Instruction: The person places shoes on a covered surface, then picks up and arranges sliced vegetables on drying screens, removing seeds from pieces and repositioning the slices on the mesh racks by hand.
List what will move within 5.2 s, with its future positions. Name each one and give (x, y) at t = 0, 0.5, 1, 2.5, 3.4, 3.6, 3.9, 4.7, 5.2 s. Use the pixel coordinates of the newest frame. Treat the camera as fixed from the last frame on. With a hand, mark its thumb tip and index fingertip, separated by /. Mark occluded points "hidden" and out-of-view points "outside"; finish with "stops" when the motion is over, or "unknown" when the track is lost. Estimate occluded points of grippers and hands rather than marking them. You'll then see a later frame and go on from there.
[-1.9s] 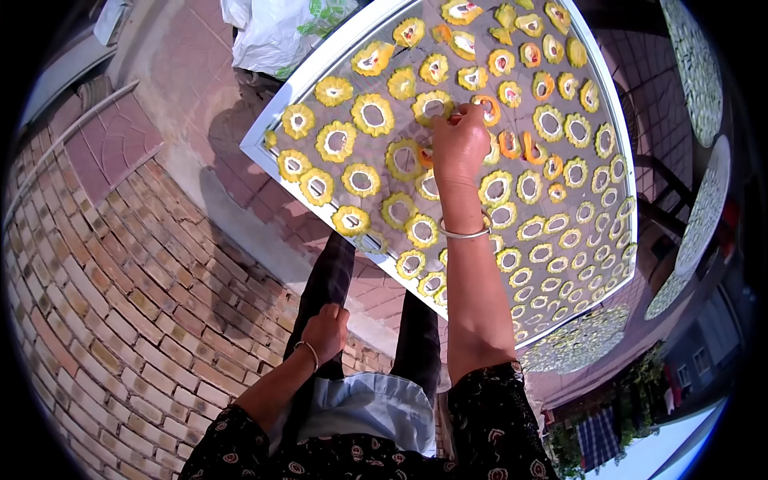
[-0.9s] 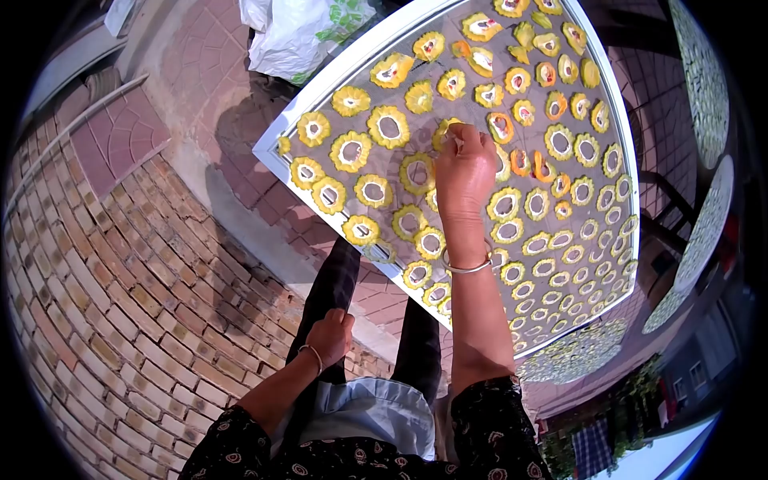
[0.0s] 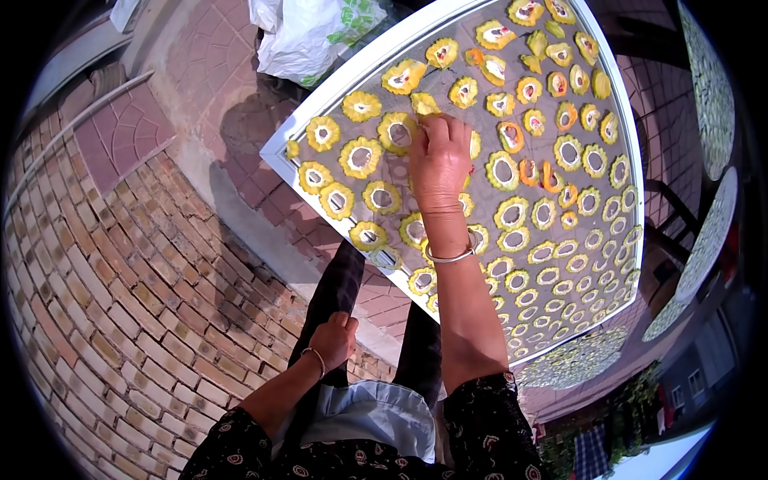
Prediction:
round yellow bitter melon slice with red seed: (528, 90) (528, 90) (528, 90) (528, 90) (528, 90) (528, 90) (528, 90) (526, 92) (527, 179)
left hand: (352, 339)/(351, 329) (352, 339)/(351, 328) (351, 338)/(350, 329) (351, 340)/(350, 329) (351, 335)/(350, 329) (352, 336)/(352, 329) (353, 334)/(351, 328) (352, 334)/(350, 328) (403, 295)/(409, 295)
right hand: (425, 131)/(427, 123) (452, 117)/(468, 101) (464, 102)/(469, 102) (512, 113)/(516, 114) (539, 129)/(543, 127) (549, 135)/(555, 132) (542, 143)/(542, 134) (531, 93)/(539, 97) (545, 187)/(553, 181)

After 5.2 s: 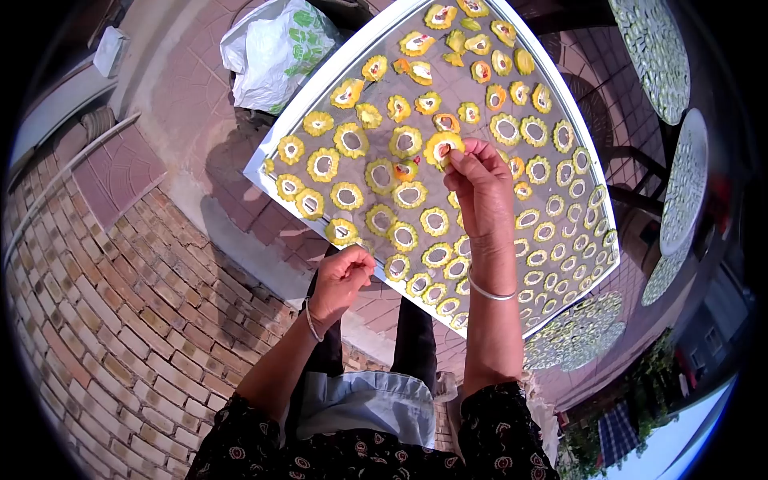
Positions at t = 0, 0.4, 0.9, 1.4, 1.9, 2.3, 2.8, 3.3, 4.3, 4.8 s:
round yellow bitter melon slice with red seed: (443, 150) (445, 206) (451, 229) (439, 212) (419, 207) (455, 153) (456, 85) stops
left hand: (368, 268)/(372, 267) (426, 236)/(421, 221) (442, 244)/(440, 238) (422, 220)/(426, 220) (403, 215)/(403, 216) (392, 266)/(394, 265) (397, 317)/(396, 320) (399, 314)/(398, 318) (400, 321)/(399, 323) (400, 324)/(399, 325)
right hand: (457, 152)/(465, 147) (455, 217)/(469, 208) (457, 242)/(465, 229) (441, 223)/(447, 211) (424, 216)/(427, 205) (455, 164)/(459, 156) (465, 96)/(464, 90) (458, 104)/(453, 93) (425, 80)/(424, 78) (417, 71)/(419, 71)

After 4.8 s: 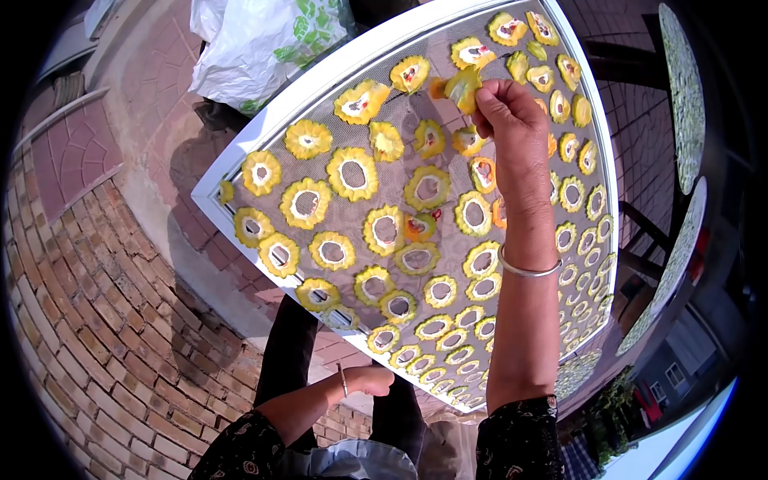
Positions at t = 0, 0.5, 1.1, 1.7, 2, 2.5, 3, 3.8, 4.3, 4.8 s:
oblong yellow-green bitter melon piece: (463, 89) (477, 103) (446, 102) stops
tiny orange bitter melon scrap: (438, 88) (460, 93) (468, 87) stops
yellow-green bitter melon ring: (548, 188) (548, 188) (548, 188) (548, 188) (557, 188) (573, 189) (571, 191) (578, 204) stops
right hand: (477, 93)/(478, 94) (495, 107)/(496, 107) (462, 101)/(461, 100) (516, 150)/(521, 146) (556, 187)/(558, 176) (558, 197)/(560, 196) (578, 205)/(586, 197) (569, 209)/(570, 206) (571, 210)/(578, 203) (570, 240)/(575, 237)

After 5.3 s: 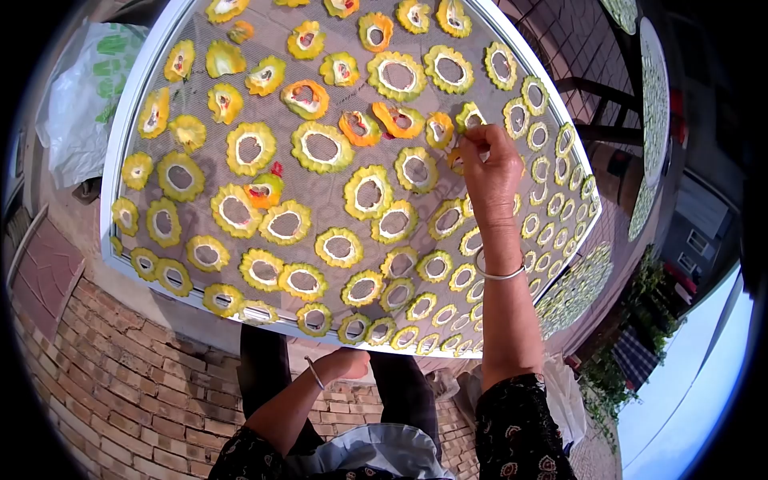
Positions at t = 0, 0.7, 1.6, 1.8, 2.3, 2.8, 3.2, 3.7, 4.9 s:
small orange bitter melon slice: (439, 130) (439, 130) (436, 127) (436, 125) (430, 163) (454, 144) (454, 119) (444, 127) (444, 127)
left hand: (361, 368)/(359, 366) (362, 368)/(359, 366) (360, 368)/(359, 368) (358, 369)/(359, 369) (376, 385)/(365, 385) (372, 381)/(365, 381) (375, 380)/(367, 380) (370, 380)/(363, 379) (369, 378)/(363, 377)
right hand: (466, 142)/(471, 137) (481, 126)/(488, 114) (443, 133)/(451, 129) (443, 135)/(452, 130) (424, 173)/(445, 168) (454, 148)/(468, 144) (454, 130)/(461, 124) (473, 162)/(482, 155) (458, 188)/(466, 176)

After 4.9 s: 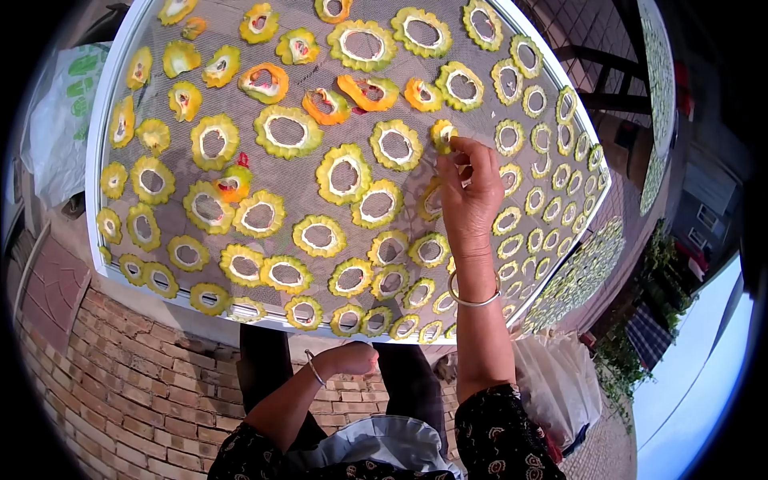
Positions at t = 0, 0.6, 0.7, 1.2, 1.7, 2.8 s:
thin yellow bitter melon ring: (436, 199) (436, 199) (436, 199) (456, 189) (533, 160) (441, 199)
thin yellow-green bitter melon ring: (468, 172) (468, 172) (468, 172) (484, 171) (537, 172) (470, 164)
left hand: (369, 370)/(364, 369) (316, 383)/(310, 385) (295, 396)/(291, 399) (291, 404)/(286, 405) (291, 396)/(284, 401) (289, 394)/(283, 398)
right hand: (445, 162)/(452, 147) (492, 189)/(499, 179) (489, 179)/(498, 168) (498, 176)/(505, 176) (545, 198)/(553, 203) (458, 204)/(464, 189)

